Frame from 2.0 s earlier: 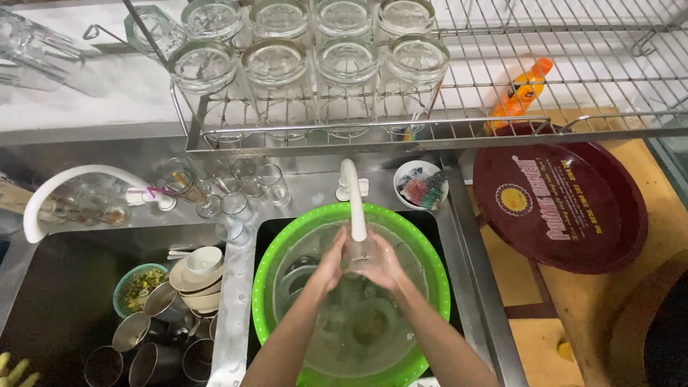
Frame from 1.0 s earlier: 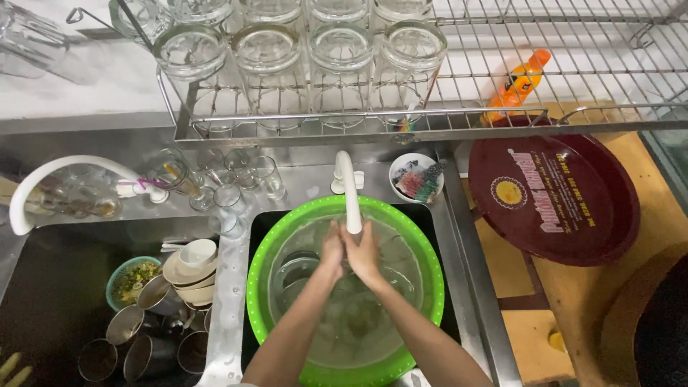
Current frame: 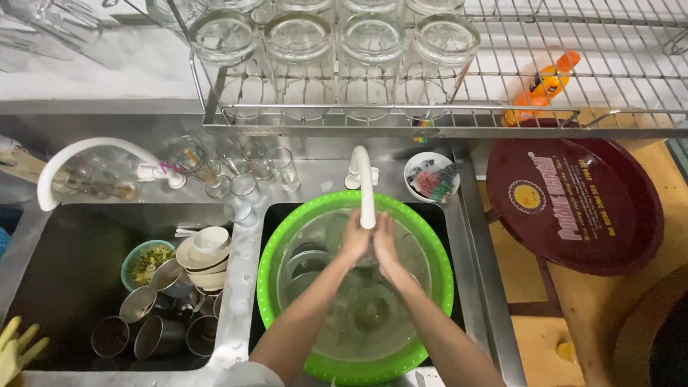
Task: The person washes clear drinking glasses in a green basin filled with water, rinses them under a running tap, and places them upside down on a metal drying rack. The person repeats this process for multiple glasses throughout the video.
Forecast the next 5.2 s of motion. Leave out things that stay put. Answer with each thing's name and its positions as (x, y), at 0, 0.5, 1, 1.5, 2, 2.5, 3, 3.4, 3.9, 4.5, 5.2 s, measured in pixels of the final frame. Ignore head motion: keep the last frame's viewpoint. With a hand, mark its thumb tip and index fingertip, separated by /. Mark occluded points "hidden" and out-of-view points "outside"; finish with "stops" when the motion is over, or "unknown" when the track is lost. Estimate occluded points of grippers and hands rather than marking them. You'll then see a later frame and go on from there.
left hand: (376, 218)/(371, 210) (379, 216)/(367, 213) (355, 212)/(364, 224) (352, 213)/(360, 225) (352, 206)/(362, 220) (361, 217)/(359, 216) (375, 219)/(363, 211) (365, 216)/(355, 212) (359, 215)/(356, 216) (356, 215)/(360, 221) (349, 212)/(364, 224)
right hand: (393, 208)/(384, 223) (382, 202)/(376, 215) (372, 210)/(375, 214) (355, 218)/(365, 216) (358, 209)/(366, 214) (389, 212)/(391, 214) (384, 197)/(382, 217) (374, 211)/(375, 210) (367, 216)/(381, 213) (363, 219)/(369, 212) (365, 219)/(380, 208)

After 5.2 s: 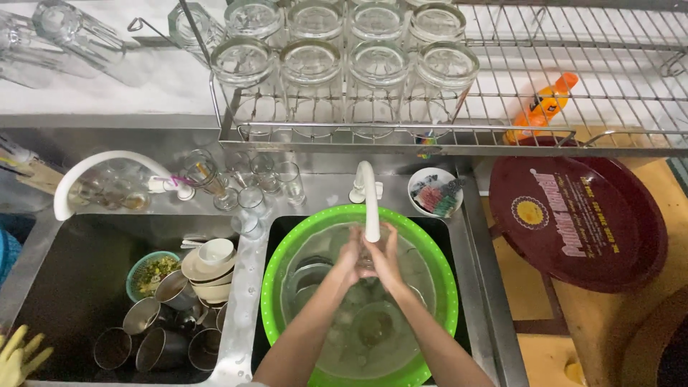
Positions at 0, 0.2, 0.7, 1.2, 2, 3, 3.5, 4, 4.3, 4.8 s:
left hand: (352, 224)/(367, 237) (368, 246)/(367, 219) (351, 223)/(361, 233) (373, 225)/(363, 212) (359, 228)/(365, 229) (362, 229)/(370, 234) (380, 235)/(368, 230) (387, 241)/(371, 226) (364, 221)/(367, 226) (391, 248)/(387, 232)
right hand: (368, 232)/(383, 221) (389, 229)/(384, 220) (357, 242)/(385, 234) (380, 233)/(382, 228) (361, 232)/(382, 228) (367, 231)/(385, 223) (368, 231)/(392, 224) (368, 223)/(391, 221) (362, 230)/(386, 229) (374, 227)/(365, 236)

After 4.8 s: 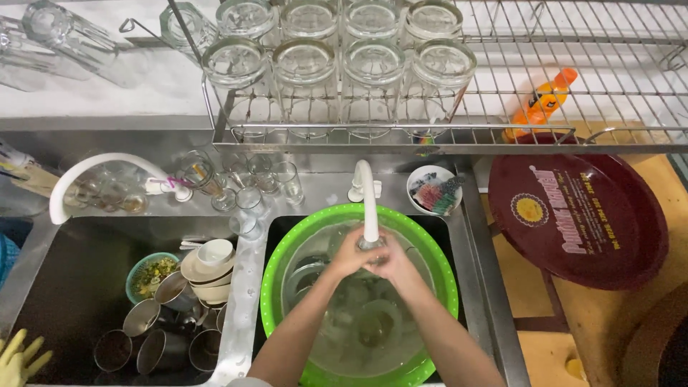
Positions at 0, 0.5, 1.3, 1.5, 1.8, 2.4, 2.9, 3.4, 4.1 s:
small clear drinking glass: (371, 247) (374, 250) (385, 249) (392, 236) (396, 245) (388, 247) (388, 250) (386, 253) (392, 254)
left hand: (390, 250)/(386, 233) (372, 236)/(378, 231) (376, 275)/(398, 253) (365, 247)/(384, 241) (396, 263)/(402, 232) (389, 263)/(397, 242) (369, 265)/(381, 252) (366, 265)/(378, 257) (370, 263)/(384, 258)
right hand: (373, 228)/(364, 237) (373, 227)/(364, 235) (384, 227)/(383, 242) (389, 216)/(383, 230) (393, 220)/(395, 235) (386, 227)/(381, 243) (388, 223)/(386, 244) (386, 235)/(378, 247) (380, 231)/(384, 238)

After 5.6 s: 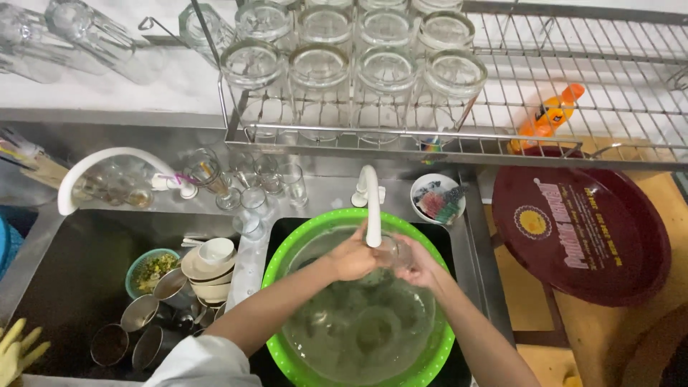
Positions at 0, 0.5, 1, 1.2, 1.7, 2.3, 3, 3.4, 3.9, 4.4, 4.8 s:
small clear drinking glass: (392, 253) (397, 256) (395, 259) (394, 259) (394, 254) (368, 266) (374, 258) (380, 254) (373, 260) (421, 268) (466, 264)
left hand: (376, 263)/(392, 263) (396, 267)/(401, 246) (379, 272)/(388, 268) (378, 264)/(385, 262) (403, 270)/(403, 253) (362, 234)/(360, 234) (374, 238)/(369, 229) (366, 248)/(373, 243) (283, 254)/(288, 244) (324, 269)/(335, 261) (280, 262)/(298, 244)
right hand: (392, 226)/(386, 251) (399, 227)/(395, 233) (388, 245)/(393, 260) (386, 244)/(391, 259) (392, 224)/(384, 239) (373, 244)/(377, 250) (382, 227)/(371, 238) (362, 266)/(382, 233) (362, 273)/(383, 241) (408, 283)/(419, 253) (450, 294)/(480, 238)

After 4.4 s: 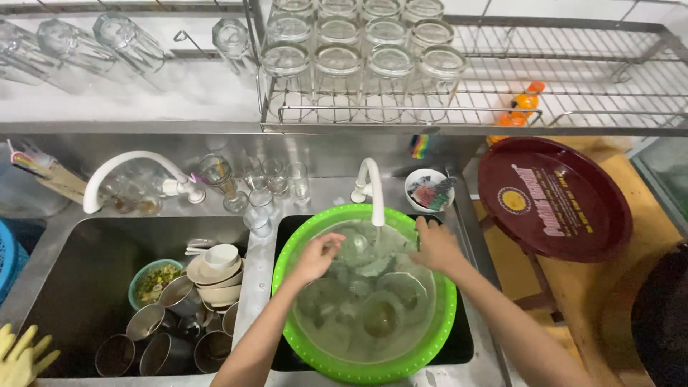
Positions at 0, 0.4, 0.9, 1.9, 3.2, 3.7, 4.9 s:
small clear drinking glass: (421, 243) (463, 207) (526, 11) outside hidden hidden hidden
small clear drinking glass: (258, 220) (258, 220) (258, 220) (258, 220) (260, 224) (373, 244) (366, 247)
left hand: (336, 246)/(346, 239) (309, 219)/(322, 207) (315, 45)/(330, 23) (340, 4)/outside (262, 237)/(265, 232) (373, 223)/(372, 221) (373, 216)/(369, 213)
right hand: (411, 257)/(419, 230) (453, 233)/(472, 185) (499, 32)/outside (440, 12)/outside (374, 229)/(375, 233) (381, 210)/(371, 228) (373, 219)/(383, 213)

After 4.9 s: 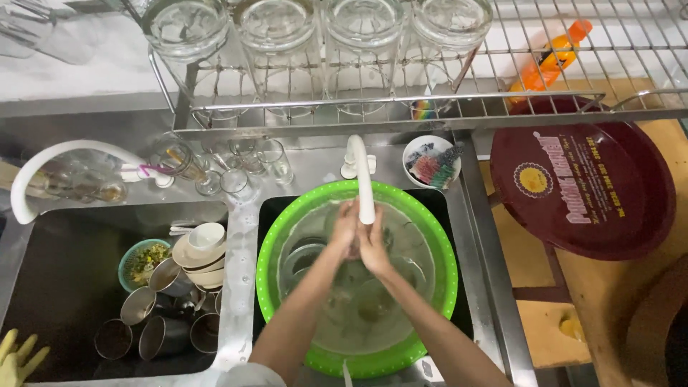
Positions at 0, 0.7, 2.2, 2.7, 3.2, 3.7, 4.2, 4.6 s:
small clear drinking glass: (356, 241) (373, 235) (372, 237) (370, 241) (367, 231) (372, 233) (371, 231) (358, 235)
left hand: (362, 206)/(358, 200) (366, 209)/(360, 199) (368, 220)/(356, 200) (354, 208)/(354, 204) (355, 206)/(348, 199) (365, 210)/(351, 198) (361, 202)/(359, 191) (357, 203)/(361, 199)
right hand: (361, 215)/(374, 203) (380, 199)/(378, 203) (383, 207)/(369, 212) (362, 210)/(381, 197) (371, 205)/(372, 197) (369, 205)/(371, 201) (378, 199)/(385, 195) (361, 218)/(383, 200)

